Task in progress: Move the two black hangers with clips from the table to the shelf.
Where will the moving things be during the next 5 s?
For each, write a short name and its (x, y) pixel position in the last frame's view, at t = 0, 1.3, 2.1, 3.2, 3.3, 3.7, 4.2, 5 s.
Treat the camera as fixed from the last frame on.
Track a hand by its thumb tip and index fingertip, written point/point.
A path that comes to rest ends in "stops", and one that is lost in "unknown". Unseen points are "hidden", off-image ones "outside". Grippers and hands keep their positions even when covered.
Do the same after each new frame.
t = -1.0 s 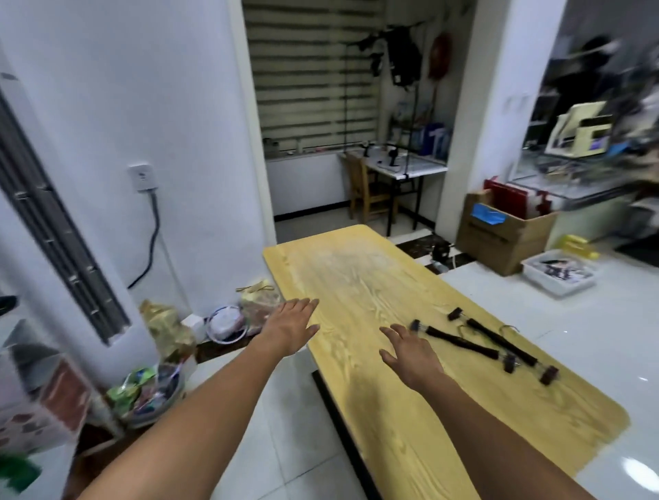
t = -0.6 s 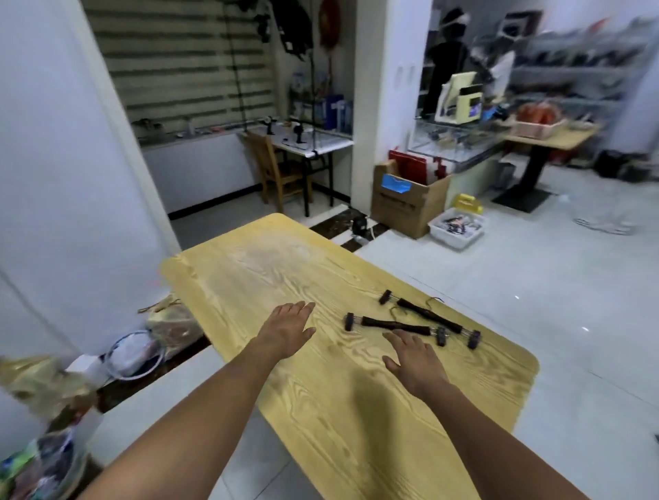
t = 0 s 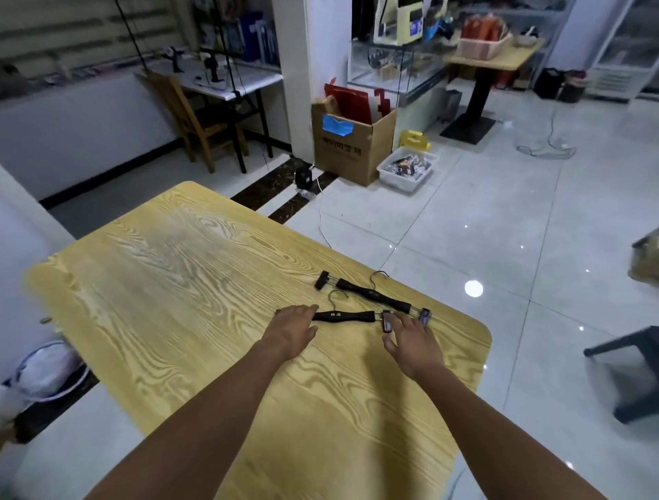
black hanger with clips: (338, 315) (327, 337) (226, 441) hidden hidden hidden hidden hidden
black hanger with clips: (373, 295) (375, 298) (273, 336) hidden hidden hidden hidden hidden
left hand: (317, 322)/(315, 299) (306, 335)/(324, 318) (210, 448)/(219, 428) unknown
right hand: (383, 334)/(385, 311) (393, 308)/(386, 293) (276, 343)/(285, 326) unknown

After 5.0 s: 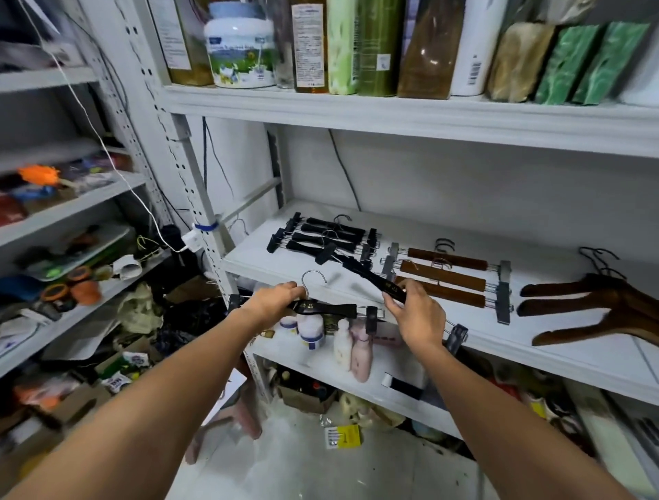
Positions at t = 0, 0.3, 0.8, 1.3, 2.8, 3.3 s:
black hanger with clips: (305, 306) (300, 283) (316, 259) (308, 256) (311, 263) (312, 262)
black hanger with clips: (386, 286) (367, 257) (361, 240) (349, 237) (312, 251) (313, 249)
left hand: (295, 308)/(303, 293) (290, 284)/(298, 274) (306, 261)/(314, 252) (303, 258)/(311, 246) (297, 258)/(300, 239) (292, 261)/(293, 261)
right hand: (385, 290)/(403, 288) (365, 262)/(381, 259) (358, 243)/(367, 242) (349, 240)/(359, 238) (309, 263)/(333, 243) (309, 263)/(333, 242)

